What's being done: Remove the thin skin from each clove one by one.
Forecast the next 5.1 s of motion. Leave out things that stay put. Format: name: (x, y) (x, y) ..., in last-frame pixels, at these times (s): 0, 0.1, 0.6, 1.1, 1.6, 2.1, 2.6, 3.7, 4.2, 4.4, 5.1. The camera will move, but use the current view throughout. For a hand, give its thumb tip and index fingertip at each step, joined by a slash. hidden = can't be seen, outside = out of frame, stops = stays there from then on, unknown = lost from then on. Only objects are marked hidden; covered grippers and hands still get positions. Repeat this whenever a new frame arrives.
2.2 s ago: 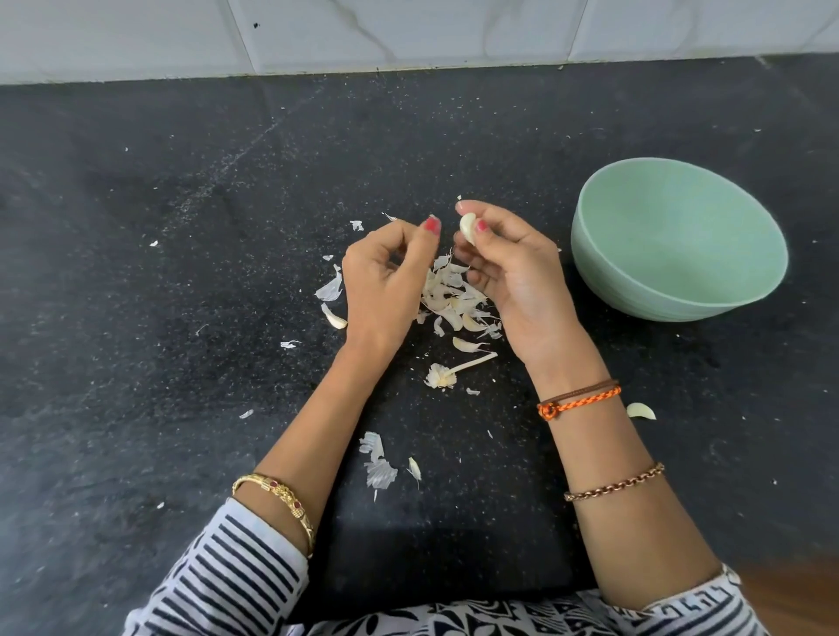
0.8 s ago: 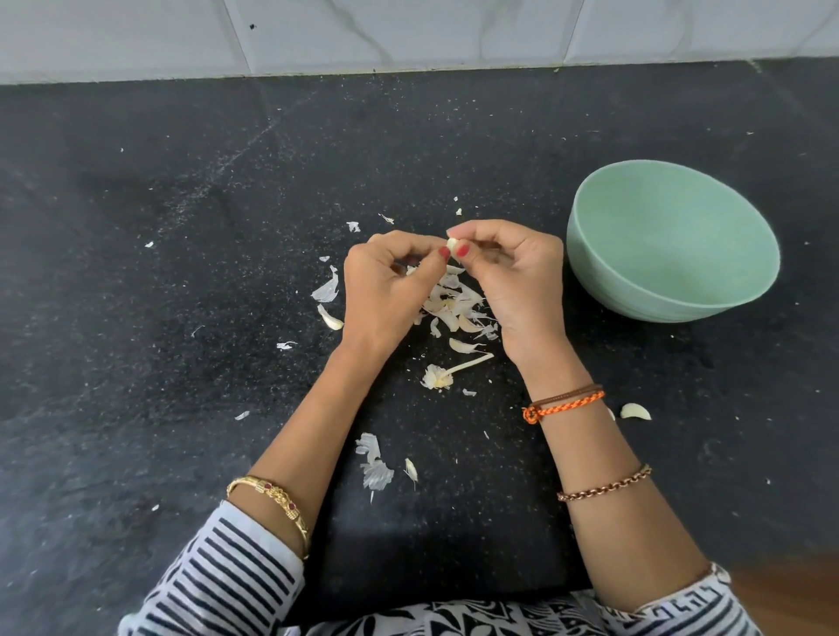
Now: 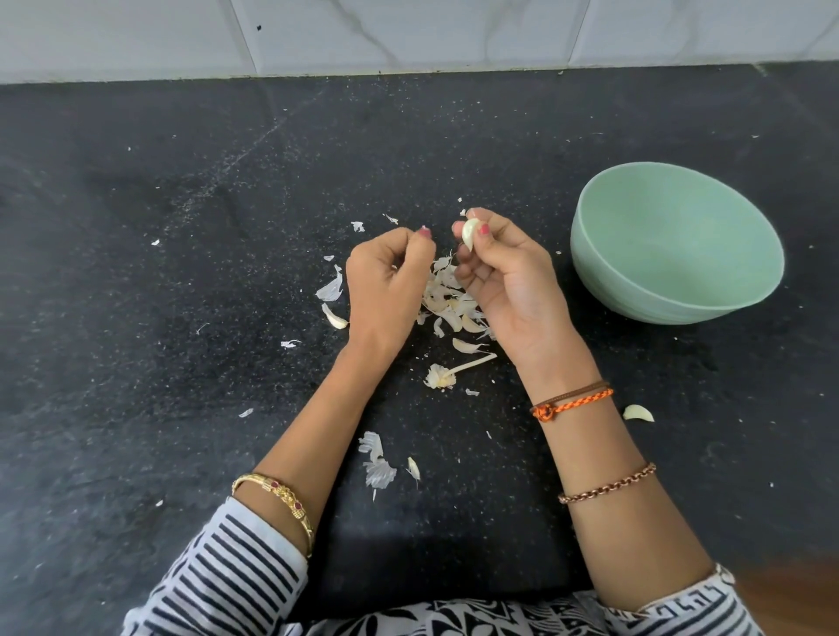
plump garlic clove: (469, 232) (468, 233) (455, 244) (452, 248) (474, 237) hidden hidden (616, 398) stops
slender curved garlic clove: (467, 346) (467, 346) (467, 346) (467, 346) (467, 346) (467, 346) (467, 346) (463, 344) (448, 259) (449, 233) (440, 234)
left hand: (425, 233)/(408, 277) (441, 229)/(436, 278) (447, 241)/(456, 239) (444, 248)/(455, 249) (421, 249)/(422, 276) (433, 254)/(427, 294) (458, 292)/(466, 280) (407, 286)/(432, 258) (413, 264)/(430, 257) (396, 250)/(416, 226) (425, 241)/(439, 233)
right hand: (464, 229)/(462, 210) (465, 231)/(461, 206) (456, 244)/(457, 209) (452, 249)/(448, 221) (470, 234)/(462, 209) (507, 256)/(499, 243) (620, 402)/(609, 384) (451, 338)/(452, 318) (452, 259)/(441, 262) (441, 230)/(437, 225) (455, 242)/(444, 222)

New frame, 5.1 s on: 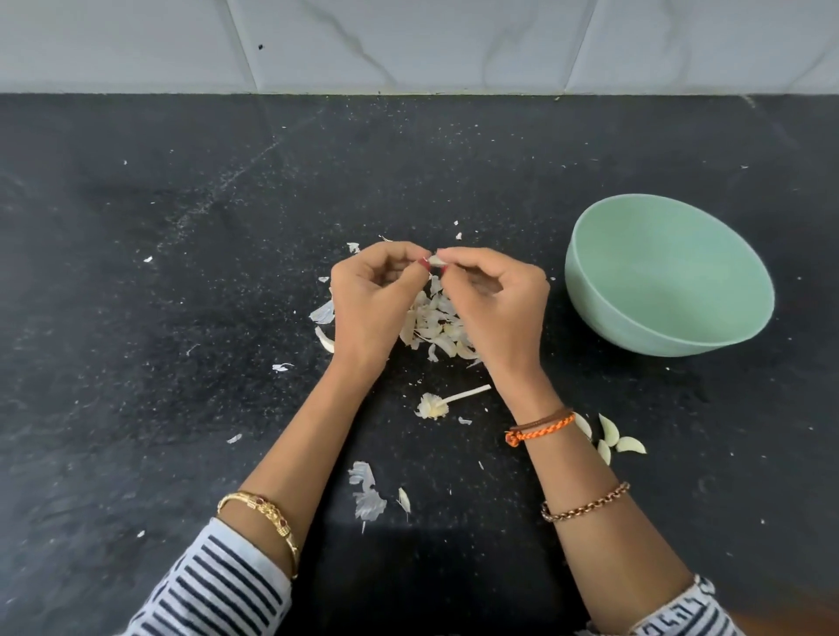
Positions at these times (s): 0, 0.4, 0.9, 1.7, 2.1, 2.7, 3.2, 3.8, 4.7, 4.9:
slender curved garlic clove: (437, 261) (430, 258) (437, 264) (466, 251) (443, 263) (434, 265) (449, 260) (444, 265) (438, 268) (444, 262)
left hand: (421, 266)/(435, 260) (421, 263)/(425, 249) (419, 266)/(413, 245) (400, 242)/(420, 257) (439, 267)/(447, 253) (432, 273)/(421, 287) (417, 245)/(416, 258) (429, 269)/(417, 236) (423, 270)/(387, 238) (427, 265)/(393, 233)
right hand: (451, 268)/(440, 248) (436, 266)/(437, 249) (435, 267)/(441, 246) (464, 260)/(472, 228) (455, 267)/(454, 242) (447, 267)/(440, 250) (449, 270)/(452, 243) (454, 270)/(453, 250) (443, 277)/(437, 261) (443, 272)/(440, 260)

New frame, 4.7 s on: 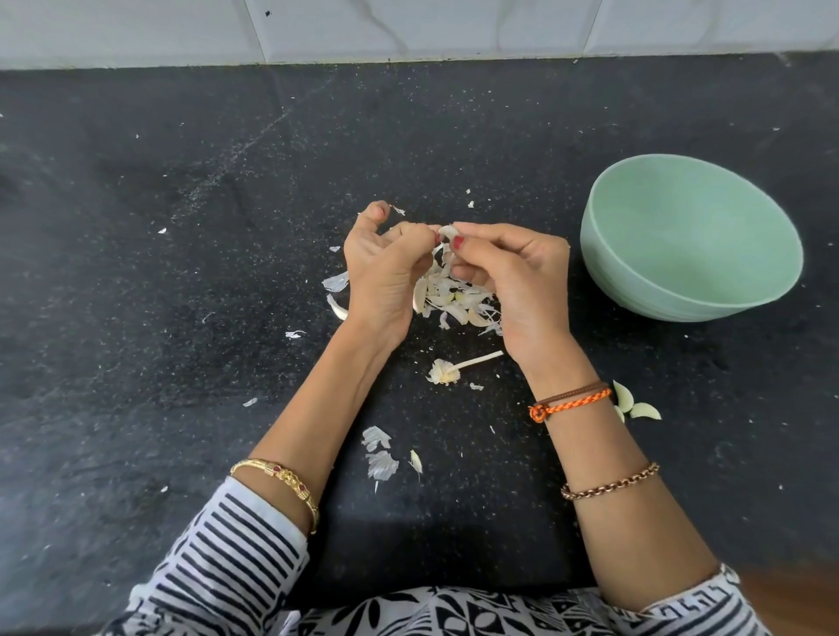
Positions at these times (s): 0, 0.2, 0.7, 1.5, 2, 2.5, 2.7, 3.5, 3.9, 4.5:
slender curved garlic clove: (448, 232) (455, 225) (466, 230) (495, 222) (460, 231) (463, 232) (467, 233) (467, 238) (467, 244) (454, 245)
left hand: (434, 235)/(397, 204) (438, 230)/(403, 198) (454, 223)/(460, 236) (432, 222)/(448, 227) (445, 233)/(459, 225) (445, 237)/(466, 233) (451, 236)/(466, 229) (455, 240)/(468, 236) (445, 240)/(454, 240) (445, 245)/(456, 236)
right hand: (454, 242)/(447, 226) (454, 237)/(451, 224) (472, 227)/(463, 219) (489, 228)/(478, 213) (472, 236)/(463, 223) (472, 236)/(463, 225) (477, 235)/(464, 226) (478, 240)/(464, 227) (475, 245)/(464, 236) (467, 243)/(456, 247)

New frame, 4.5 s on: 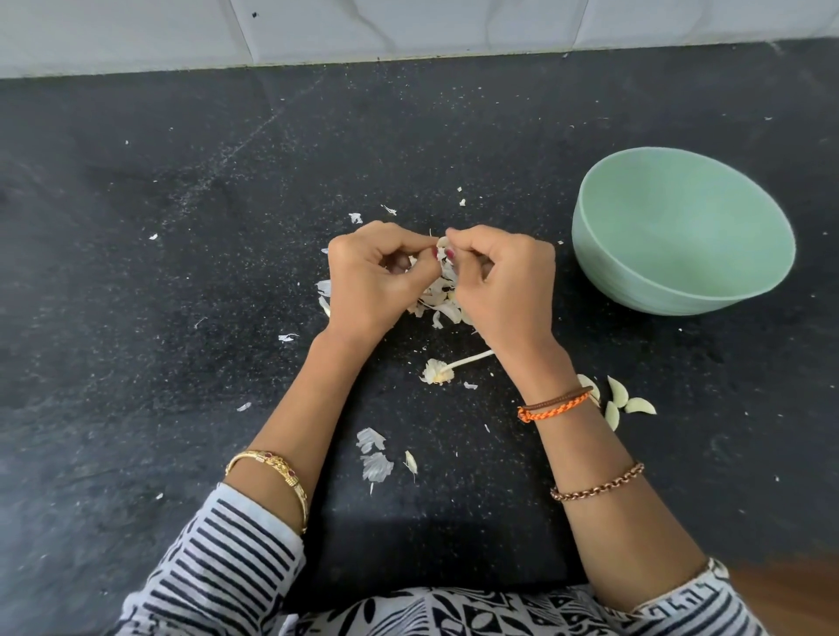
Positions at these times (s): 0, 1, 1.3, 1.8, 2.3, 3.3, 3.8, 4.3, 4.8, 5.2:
slender curved garlic clove: (444, 244) (448, 234) (446, 232) (451, 231) (444, 234) (452, 226) (441, 231) (452, 223) (446, 233) (455, 242)
left hand: (435, 244)/(446, 235) (435, 234)/(441, 218) (431, 236)/(435, 218) (440, 239)/(430, 213) (432, 243)/(410, 217) (441, 238)/(450, 230) (434, 243)/(432, 252) (445, 235)/(452, 221) (426, 232)/(437, 237) (433, 244)/(443, 245)
right hand: (458, 241)/(447, 245) (458, 237)/(446, 236) (453, 239)/(448, 226) (461, 233)/(454, 225) (461, 237)/(450, 232) (462, 232)/(453, 218) (450, 235)/(440, 222) (459, 231)/(455, 218) (464, 235)/(446, 226) (473, 238)/(454, 235)

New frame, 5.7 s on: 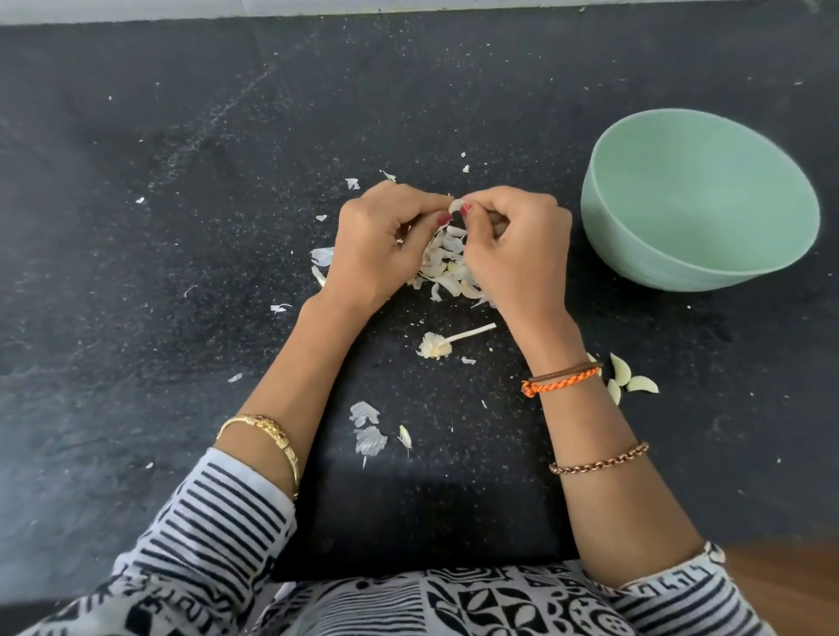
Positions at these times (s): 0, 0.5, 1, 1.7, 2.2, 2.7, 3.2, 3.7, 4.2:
slender curved garlic clove: (456, 206) (454, 212) (448, 212) (460, 198) (450, 200) (456, 187) (451, 201) (458, 198) (455, 187)
left hand: (437, 203)/(450, 194) (432, 212)/(447, 206) (436, 207)/(453, 205) (448, 197)/(442, 146) (434, 194)/(430, 150) (432, 188)/(441, 191) (439, 197)/(437, 184) (454, 196)/(429, 184) (444, 180)/(427, 147)
right hand: (473, 202)/(456, 203) (470, 209)/(453, 215) (462, 206)/(452, 233) (471, 200)/(451, 192) (458, 204)/(440, 194) (458, 198)/(456, 182) (443, 214)/(444, 201) (447, 216)/(452, 203) (455, 202)/(451, 186)

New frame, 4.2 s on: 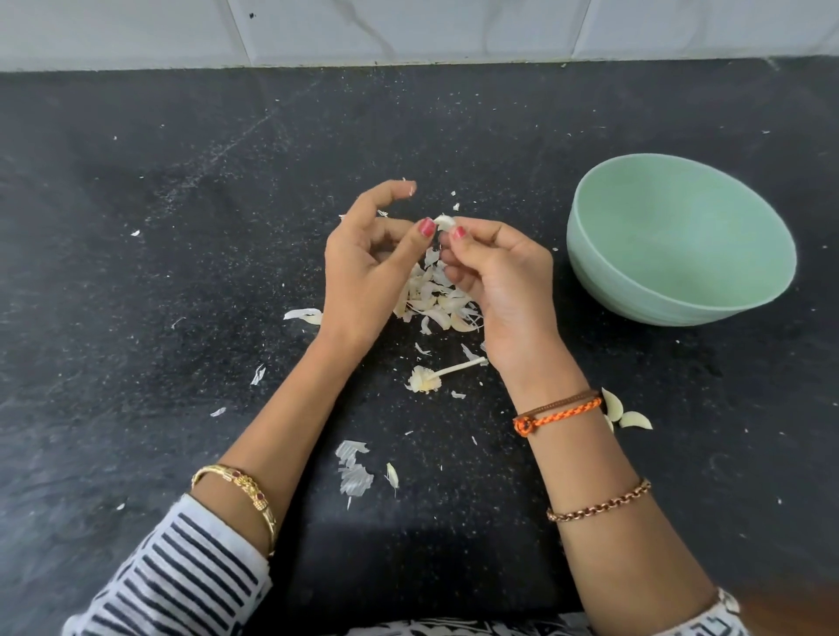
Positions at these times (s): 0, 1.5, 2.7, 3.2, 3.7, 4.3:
slender curved garlic clove: (444, 223) (443, 231) (449, 237) (449, 248) (447, 249) (450, 232)
left hand: (433, 216)/(417, 185) (427, 234)/(441, 229) (434, 234)/(444, 227) (427, 238)/(429, 242) (408, 224)/(415, 242) (449, 232)/(459, 244)
right hand: (444, 237)/(440, 222) (454, 231)/(444, 221) (465, 232)/(448, 227) (466, 242)/(446, 254) (460, 244)/(441, 243) (462, 233)/(447, 224)

